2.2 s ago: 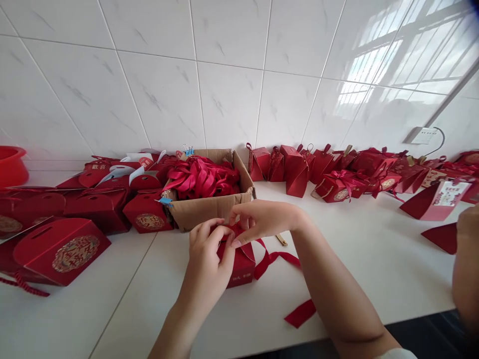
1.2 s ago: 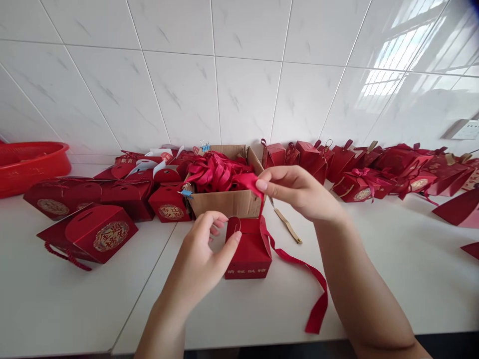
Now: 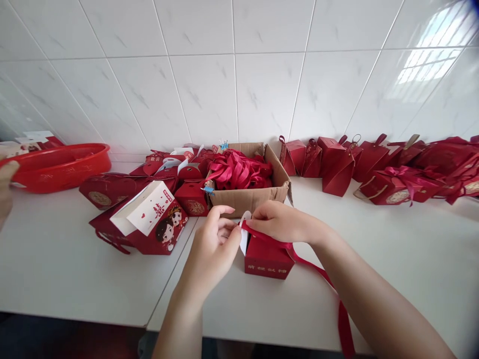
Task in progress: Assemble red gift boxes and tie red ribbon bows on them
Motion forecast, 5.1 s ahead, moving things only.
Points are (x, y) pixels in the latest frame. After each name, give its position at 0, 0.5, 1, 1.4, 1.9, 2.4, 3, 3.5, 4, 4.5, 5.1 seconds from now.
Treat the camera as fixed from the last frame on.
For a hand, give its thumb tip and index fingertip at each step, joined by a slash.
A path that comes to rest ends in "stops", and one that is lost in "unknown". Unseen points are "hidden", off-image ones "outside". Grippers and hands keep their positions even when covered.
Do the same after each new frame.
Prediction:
red satin ribbon: (293, 255) (295, 255) (269, 226) (259, 224) (261, 223) (274, 225) (286, 225) (280, 213) (266, 213) (271, 208) (269, 210)
left hand: (242, 223)/(236, 213) (243, 214)/(241, 229) (178, 197)/(183, 203) (136, 206)/(139, 213) (123, 210)/(126, 219) (152, 179)/(137, 183) (204, 131)/(180, 124) (233, 119)/(240, 105) (237, 126)/(250, 106) (247, 132)/(257, 112) (253, 138)/(263, 118)
right hand: (250, 225)/(273, 226) (250, 219)/(268, 227) (308, 243)/(300, 232) (299, 242)/(299, 236) (309, 224)/(317, 219) (330, 198)/(321, 188) (362, 154)/(365, 150) (347, 160)/(352, 125) (331, 115)/(333, 123) (330, 109)/(336, 119) (327, 110)/(328, 115)

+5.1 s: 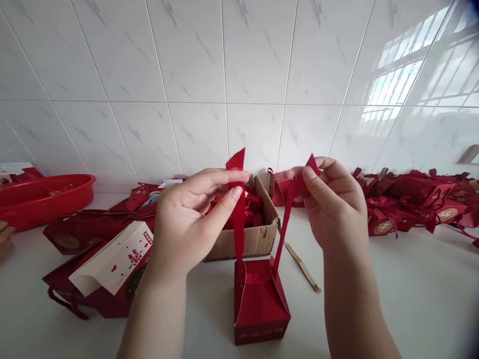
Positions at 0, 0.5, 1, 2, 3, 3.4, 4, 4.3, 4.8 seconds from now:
red satin ribbon: (257, 274) (262, 271) (263, 267) (288, 248) (274, 233) (275, 231) (282, 222) (285, 215) (279, 224)
left hand: (241, 194)/(249, 179) (239, 193)/(242, 174) (237, 191)/(241, 171) (290, 207)/(290, 177) (281, 198)/(285, 175) (272, 194)/(278, 175) (277, 207)/(310, 175) (279, 205)/(279, 172) (274, 231)/(281, 238)
right hand: (305, 171)/(307, 173) (326, 170)/(328, 170) (327, 171)/(321, 160) (312, 169)/(323, 172) (291, 199)/(280, 190) (280, 203)/(272, 207) (282, 199)/(282, 227) (282, 193)/(279, 219) (283, 199)/(285, 226)

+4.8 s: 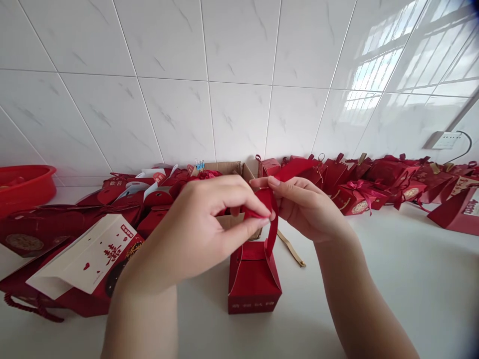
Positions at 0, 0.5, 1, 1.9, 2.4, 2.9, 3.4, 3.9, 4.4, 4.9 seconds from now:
red satin ribbon: (266, 204) (267, 202) (269, 202) (256, 249) (255, 263) (252, 261) (257, 263) stops
left hand: (260, 213)/(268, 219) (253, 196)/(234, 222) (267, 178)/(268, 204) (198, 220)/(200, 231) (197, 247)/(191, 266) (205, 253)/(194, 260) (219, 259)/(205, 240) (238, 285)/(246, 258) (238, 286)/(245, 257) (230, 279)/(234, 255)
right hand: (270, 180)/(272, 208) (274, 183)/(272, 205) (272, 197)/(265, 216) (317, 232)/(300, 234) (319, 252)/(313, 260) (319, 252)/(315, 248) (270, 239)/(265, 239) (266, 249)/(268, 258) (266, 247)/(268, 255) (270, 244)/(268, 240)

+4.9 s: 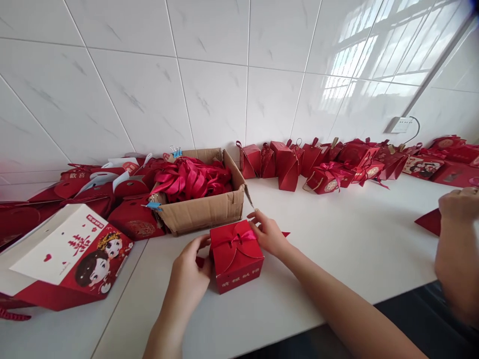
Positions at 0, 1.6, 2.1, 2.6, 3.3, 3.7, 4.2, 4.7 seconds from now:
small red gift box with gold lettering: (237, 257) (231, 266) (233, 265) (237, 266) (239, 265) (243, 269) stops
red satin ribbon: (236, 239) (231, 248) (234, 248) (237, 250) (238, 249) (242, 249) (255, 240) (252, 239)
left hand: (211, 258)/(214, 237) (217, 238)/(207, 255) unknown
right hand: (249, 224)/(248, 221) (246, 249)/(256, 239) (248, 250)/(263, 248) (252, 246)/(268, 249) (255, 248)/(271, 249) (269, 246)/(273, 253) (274, 244)/(258, 234) (263, 242)/(258, 239)

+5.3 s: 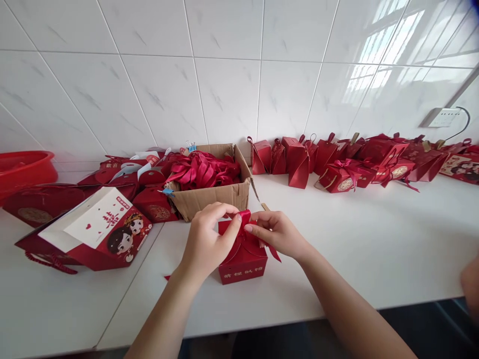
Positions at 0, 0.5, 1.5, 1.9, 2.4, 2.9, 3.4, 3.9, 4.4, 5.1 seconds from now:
red satin ribbon: (245, 224) (245, 231) (231, 228) (231, 229) (229, 227) (234, 224) (242, 218) (235, 227) stops
left hand: (237, 216)/(239, 218) (225, 231)/(218, 242) (222, 228)/(227, 232) (225, 233)/(233, 229) (227, 212)/(230, 209) (243, 202)/(242, 205) (263, 203)/(264, 195) (238, 224)/(234, 222) (235, 229)/(232, 232) (234, 227)/(232, 233)
right hand: (245, 227)/(242, 229) (244, 230)/(240, 236) (238, 225)/(236, 234) (239, 227)/(234, 230) (239, 231)/(233, 235) (241, 235)/(235, 242) (238, 233)/(238, 245) (240, 232)/(238, 242) (240, 228)/(239, 239) (240, 232)/(237, 229)

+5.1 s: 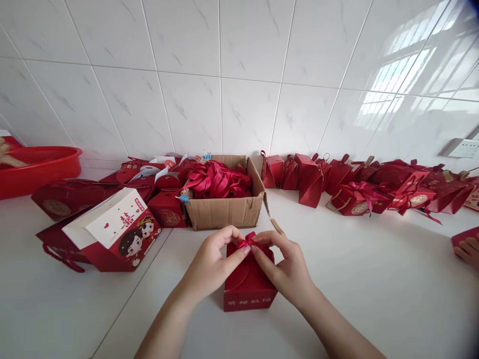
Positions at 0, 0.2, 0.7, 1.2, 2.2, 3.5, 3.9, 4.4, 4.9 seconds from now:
red satin ribbon: (247, 241) (250, 241) (249, 245) (250, 245) (253, 247) (252, 246) (258, 266) (263, 278) (256, 272)
left hand: (249, 242)/(246, 247) (250, 245)/(247, 249) (248, 246)/(247, 249) (249, 247)/(250, 249) (254, 253)/(251, 249) (248, 252)/(250, 254) (241, 254)/(245, 257) (243, 261)/(251, 264) (242, 257)/(246, 261)
right hand: (255, 248)/(252, 244) (257, 247)/(252, 240) (255, 252)/(250, 247) (253, 258)/(253, 255) (257, 246)/(253, 256) (259, 245)/(254, 254) (265, 252)/(258, 249) (276, 275)/(284, 277) (259, 255)/(249, 259)

